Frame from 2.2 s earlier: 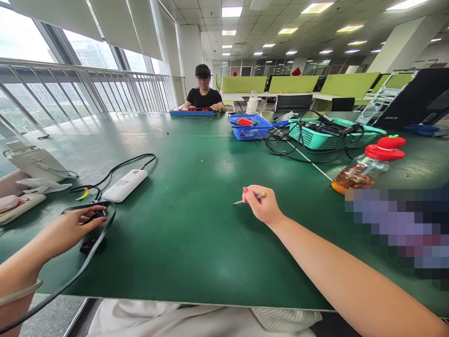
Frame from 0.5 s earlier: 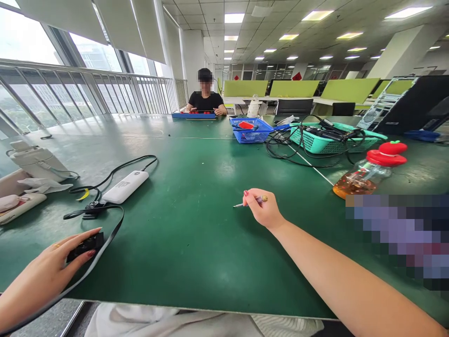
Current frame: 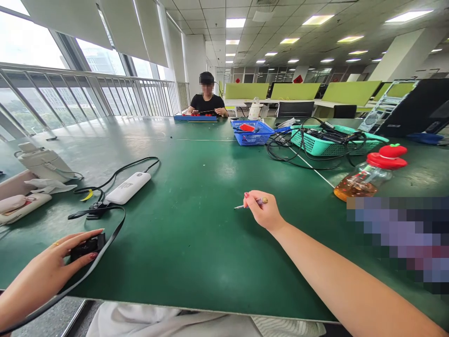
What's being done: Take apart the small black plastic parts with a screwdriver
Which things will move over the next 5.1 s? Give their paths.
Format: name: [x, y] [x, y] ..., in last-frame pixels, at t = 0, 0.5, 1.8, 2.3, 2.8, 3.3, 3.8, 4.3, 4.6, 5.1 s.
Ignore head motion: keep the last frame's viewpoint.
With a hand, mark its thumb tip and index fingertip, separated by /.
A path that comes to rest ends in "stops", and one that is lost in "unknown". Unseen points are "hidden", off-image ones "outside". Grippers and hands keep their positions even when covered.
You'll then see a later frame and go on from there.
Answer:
small screwdriver with gold cap: [253, 204] [253, 202] [395, 204] [329, 203] [279, 202] [241, 201] [239, 229] [236, 231] [236, 235] [241, 225]
right hand: [245, 193]/[249, 211] [246, 193]/[248, 210] [353, 178]/[348, 164] unknown

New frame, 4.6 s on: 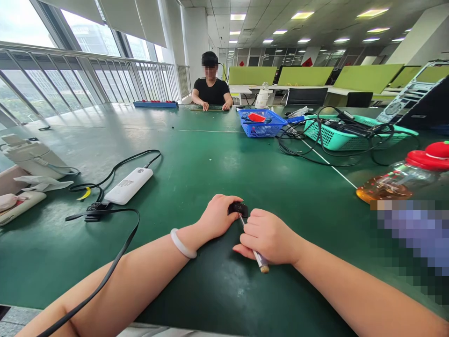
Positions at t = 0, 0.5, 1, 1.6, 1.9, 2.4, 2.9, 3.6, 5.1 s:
small screwdriver with gold cap: [255, 247] [262, 236] [280, 201] [269, 209] [271, 212] [260, 229] [278, 211] [275, 215] [279, 196]
left hand: [237, 214]/[243, 202] [238, 214]/[243, 201] [239, 217]/[242, 203] [239, 217]/[242, 205] [240, 218]/[242, 205] [236, 215]/[243, 204] [238, 217]/[242, 205] [236, 216]/[244, 203] [224, 206]/[228, 198]
right hand: [236, 245]/[253, 246] [245, 230]/[257, 237] [267, 190]/[272, 208] [255, 198]/[263, 216] [257, 201]/[267, 221] [243, 224]/[250, 233] [264, 199]/[271, 219] [261, 205]/[264, 221] [278, 178]/[272, 199]

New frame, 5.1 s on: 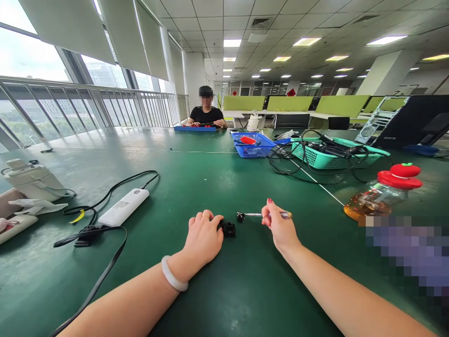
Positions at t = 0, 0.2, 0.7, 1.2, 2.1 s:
small screwdriver with gold cap: [270, 215] [269, 216] [269, 217] [256, 223] [257, 219]
small black insert with metal contacts: [241, 217] [239, 218] [237, 219] [235, 225] hidden
left hand: [219, 226]/[223, 218] [222, 223]/[228, 218] [229, 232]/[233, 223] [232, 236]/[231, 215] [236, 241]/[238, 232]
right hand: [267, 198]/[264, 218] [264, 199]/[263, 221] [262, 202]/[262, 223] [248, 214]/[251, 226] [249, 219]/[249, 225]

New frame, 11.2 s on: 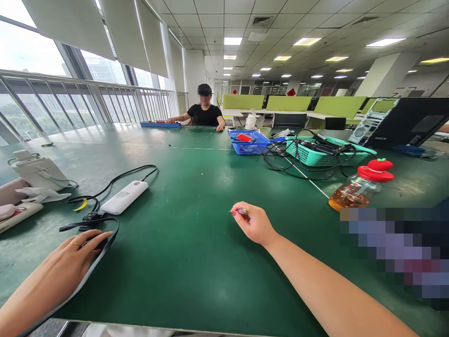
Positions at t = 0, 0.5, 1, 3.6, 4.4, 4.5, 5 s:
small screwdriver with gold cap: [240, 212] [240, 212] [240, 212] [249, 207] [249, 205] [249, 206] [244, 215]
black plastic housing: [101, 242] [98, 242] [116, 251] [219, 212] [225, 215] stops
left hand: [95, 250]/[107, 234] [97, 241]/[107, 227] [111, 257]/[121, 241] [234, 309]/[257, 288] [226, 222]/[231, 211] stops
right hand: [234, 212]/[232, 216] [235, 212]/[232, 216] [234, 213]/[232, 216] [240, 207]/[239, 212] [241, 205]/[241, 212] [241, 206]/[241, 213] [237, 214]/[236, 220]

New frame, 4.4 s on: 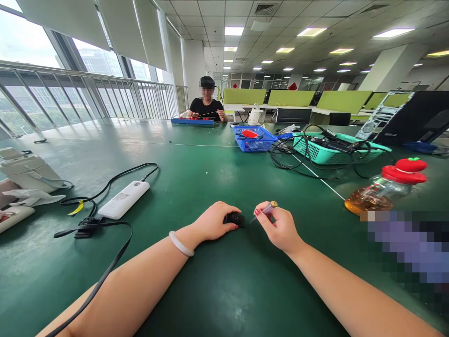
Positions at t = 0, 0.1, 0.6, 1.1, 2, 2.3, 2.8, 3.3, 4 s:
small screwdriver with gold cap: [265, 210] [266, 212] [262, 222] [255, 238] [246, 250] [250, 252] [265, 231] stops
right hand: [257, 210]/[256, 218] [257, 212]/[256, 219] [254, 221]/[252, 227] [251, 234]/[245, 234] [242, 247]/[244, 251] [238, 248]/[248, 251] [252, 223]/[254, 234] [254, 226]/[256, 235] [254, 226]/[256, 233]

